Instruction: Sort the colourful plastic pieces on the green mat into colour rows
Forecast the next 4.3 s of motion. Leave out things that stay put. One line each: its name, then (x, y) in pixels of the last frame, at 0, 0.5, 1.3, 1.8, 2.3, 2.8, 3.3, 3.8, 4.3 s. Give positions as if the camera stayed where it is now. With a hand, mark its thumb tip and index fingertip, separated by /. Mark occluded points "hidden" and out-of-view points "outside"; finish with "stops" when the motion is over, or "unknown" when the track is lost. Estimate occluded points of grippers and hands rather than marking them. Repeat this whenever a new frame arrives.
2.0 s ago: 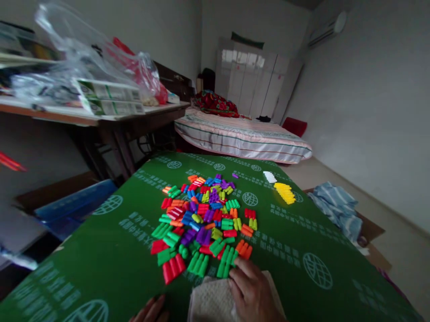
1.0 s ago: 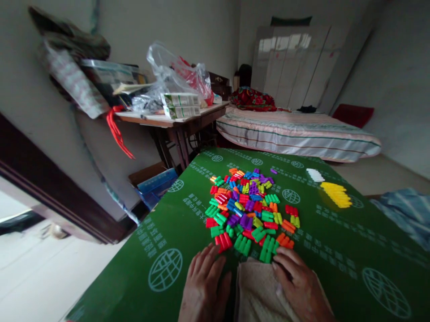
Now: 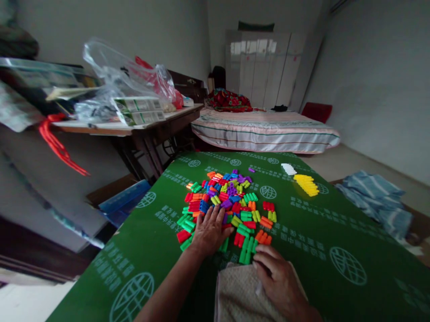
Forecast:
left hand: (231, 229)/(224, 209) (233, 225)/(224, 205) (243, 222)/(237, 203) (239, 234)/(233, 215) (249, 229)/(241, 210) (244, 222)/(238, 205) (241, 206)/(236, 193) (242, 213)/(236, 201) (239, 217)/(234, 204)

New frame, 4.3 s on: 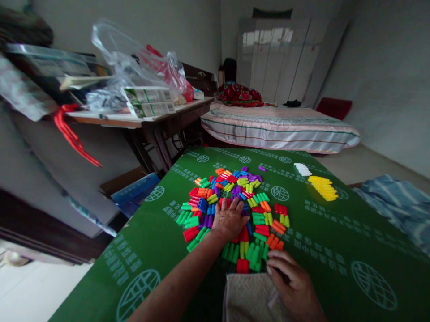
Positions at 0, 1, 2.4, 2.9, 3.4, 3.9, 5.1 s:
pile of colourful plastic pieces: (232, 215) (233, 216) (234, 215) (234, 215) (233, 215) (227, 207) (227, 207)
lime green plastic piece: hidden hidden hidden hidden hidden (248, 195) (267, 190)
left hand: (249, 218)/(244, 203) (251, 220)/(242, 206) (248, 207)/(240, 195) (259, 203)/(251, 189) (255, 196)/(248, 188) (193, 190)/(188, 186) (179, 191)/(174, 190)
right hand: (270, 268)/(263, 270) (270, 269)/(265, 270) (269, 268)/(264, 269) (270, 268)/(265, 268) (269, 269)/(265, 269) (265, 256)/(262, 260) (269, 197)/(267, 190)

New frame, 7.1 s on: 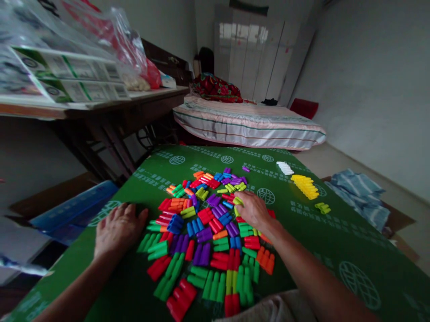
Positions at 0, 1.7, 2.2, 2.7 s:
lime green plastic piece: (238, 201) (328, 211) stops
right hand: (238, 205)/(233, 197) (327, 214)/(334, 205) (263, 201)/(259, 198) (220, 192)/(214, 195)

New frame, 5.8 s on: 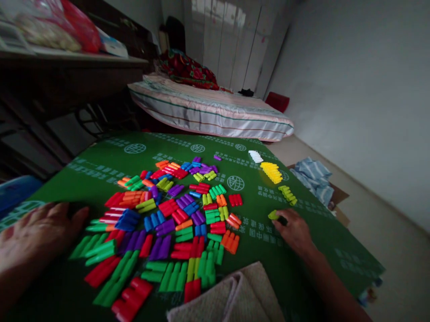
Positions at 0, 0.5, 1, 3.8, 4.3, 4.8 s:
lime green plastic piece: (274, 216) (297, 206) stops
lime green plastic piece: (224, 213) (224, 213) (224, 213) (302, 210) stops
right hand: (276, 219)/(274, 216) (298, 208)/(300, 200) (271, 212)/(268, 205) (304, 215)/(302, 200) (303, 215)/(302, 201) (292, 212)/(293, 203)

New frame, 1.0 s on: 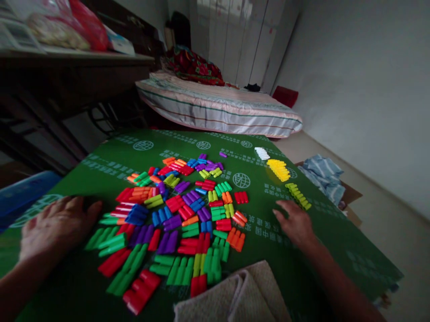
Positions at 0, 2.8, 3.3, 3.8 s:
lime green plastic piece: (229, 210) (309, 209) stops
right hand: (277, 210)/(275, 203) (312, 214)/(310, 199) (311, 214)/(310, 199) (299, 211)/(300, 201)

